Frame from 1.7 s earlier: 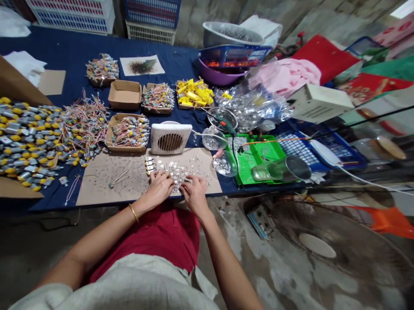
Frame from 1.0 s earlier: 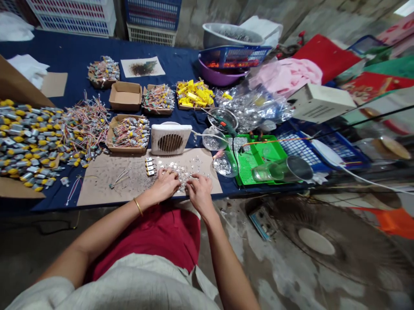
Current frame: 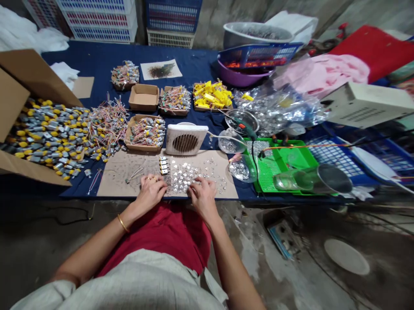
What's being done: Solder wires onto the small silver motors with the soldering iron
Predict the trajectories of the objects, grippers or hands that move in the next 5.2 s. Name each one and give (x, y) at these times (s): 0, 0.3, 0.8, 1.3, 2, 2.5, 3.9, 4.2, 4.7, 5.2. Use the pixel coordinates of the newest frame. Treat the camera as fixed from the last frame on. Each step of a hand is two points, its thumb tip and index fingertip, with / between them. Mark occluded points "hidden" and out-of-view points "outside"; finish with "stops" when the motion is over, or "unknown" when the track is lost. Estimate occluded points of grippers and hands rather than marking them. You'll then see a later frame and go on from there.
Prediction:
left hand: (167, 187)/(167, 188) (171, 190)/(172, 189) (173, 181)/(173, 182) (177, 180)/(176, 180) (180, 177)/(180, 177) (175, 182)/(179, 185) (188, 192)/(187, 193) (188, 193)/(187, 193) (185, 191)/(185, 190) (187, 191)/(184, 189)
right hand: (190, 188)/(188, 188) (183, 191)/(182, 192) (188, 190)/(186, 189) (190, 190)/(188, 190) (186, 178)/(184, 179) (181, 179)/(178, 181) (183, 189)/(181, 189) stops

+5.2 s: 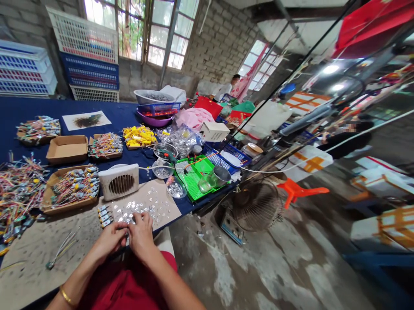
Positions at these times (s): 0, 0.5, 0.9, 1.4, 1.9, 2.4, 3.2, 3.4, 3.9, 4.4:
batch of small silver discs: (132, 211) (124, 211) (123, 211) (129, 215) (123, 214) (121, 215) (131, 213) (131, 213) (121, 215) (127, 212)
left hand: (131, 228)/(130, 227) (123, 224)/(125, 223) (124, 227)/(130, 227) (128, 230)/(128, 229) (115, 232)/(117, 228) (113, 226)/(114, 226) (124, 222)/(123, 225) (123, 223)/(124, 224) (117, 223)/(116, 224) (121, 224)/(121, 224)
right hand: (128, 230)/(127, 228) (128, 222)/(126, 222) (127, 224)/(124, 225) (126, 229)/(126, 229) (130, 223)/(125, 223) (124, 221)/(123, 225) (138, 220)/(138, 220) (139, 221)/(138, 220) (126, 222)/(124, 223) (135, 216)/(134, 217)

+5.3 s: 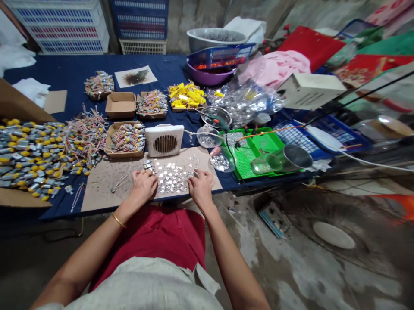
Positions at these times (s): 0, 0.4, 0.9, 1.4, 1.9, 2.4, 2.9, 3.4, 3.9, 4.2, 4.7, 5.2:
left hand: (157, 181)/(157, 181) (156, 190)/(158, 189) (157, 190)/(159, 190) (166, 185)/(167, 185) (187, 158)/(188, 160) (155, 176)/(156, 176) (159, 177)/(161, 179) (158, 178)/(158, 178) (151, 179)/(152, 179) (157, 184)/(158, 184) (152, 182)/(154, 181) (156, 183)/(158, 181)
right hand: (190, 180)/(188, 182) (177, 189)/(173, 190) (177, 193)/(174, 195) (197, 161)/(195, 163) (196, 158)/(195, 161) (178, 177)/(178, 180) (173, 179)/(172, 182) (168, 182)/(168, 185) (159, 182)/(160, 186) (188, 178)/(188, 178) (194, 160)/(194, 164) (186, 162)/(185, 163)

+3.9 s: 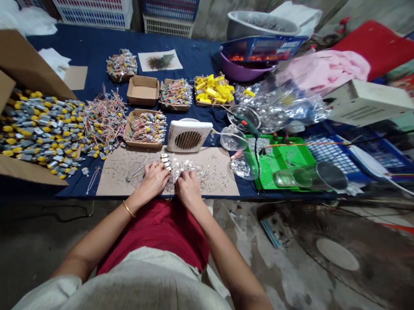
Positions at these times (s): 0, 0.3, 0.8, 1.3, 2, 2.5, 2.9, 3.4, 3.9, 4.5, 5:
batch of small silver discs: (184, 171) (189, 176) (189, 176) (187, 176) (189, 177) (189, 177) (187, 177) (185, 175) (187, 176) (187, 174) (193, 177)
left hand: (168, 176)/(169, 175) (174, 182)/(174, 181) (170, 179)/(171, 178) (174, 180)/(175, 179) (188, 196)/(189, 198) (188, 201)/(187, 207) (184, 198)/(182, 203) (184, 198)/(181, 204) (186, 199)/(182, 206) (169, 193)/(171, 192) (186, 191)/(186, 189)
right hand: (176, 180)/(176, 184) (208, 181)/(207, 181) (215, 163)/(213, 166) (207, 163)/(205, 164) (189, 197)/(186, 194) (193, 205)/(189, 201) (194, 188)/(189, 188) (192, 188)/(190, 189) (186, 203)/(182, 201) (177, 190)/(176, 191) (226, 172)/(223, 174)

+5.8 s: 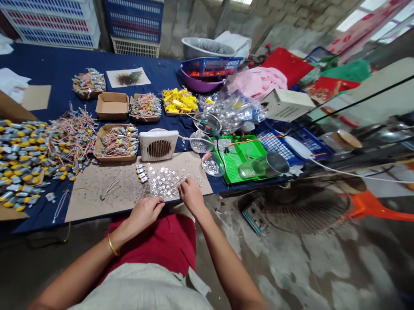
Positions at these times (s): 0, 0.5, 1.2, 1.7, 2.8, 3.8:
left hand: (162, 204)/(164, 204) (165, 210)/(168, 208) (164, 214)/(167, 212) (161, 214)/(165, 213) (163, 215)/(166, 214) (163, 217)/(166, 215)
right hand: (179, 186)/(180, 191) (192, 174)/(191, 176) (182, 180)/(182, 183) (187, 174)/(187, 178) (186, 160)/(184, 162) (184, 189)/(181, 187)

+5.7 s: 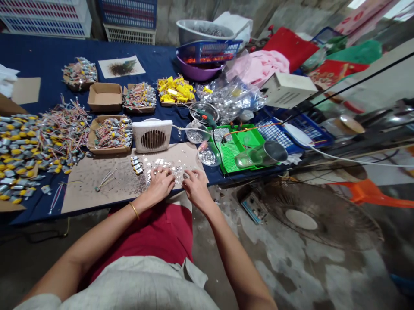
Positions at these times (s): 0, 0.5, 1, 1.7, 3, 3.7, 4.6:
left hand: (174, 182)/(174, 181) (167, 187)/(168, 186) (169, 190)/(170, 188) (164, 188)/(166, 187) (158, 180)/(156, 177) (148, 179)/(148, 177) (148, 183)/(148, 180)
right hand: (183, 183)/(182, 184) (183, 184)/(181, 186) (183, 184)/(181, 185) (182, 149)/(184, 150) (159, 181)/(155, 176) (159, 163)/(154, 159) (154, 161)/(150, 157)

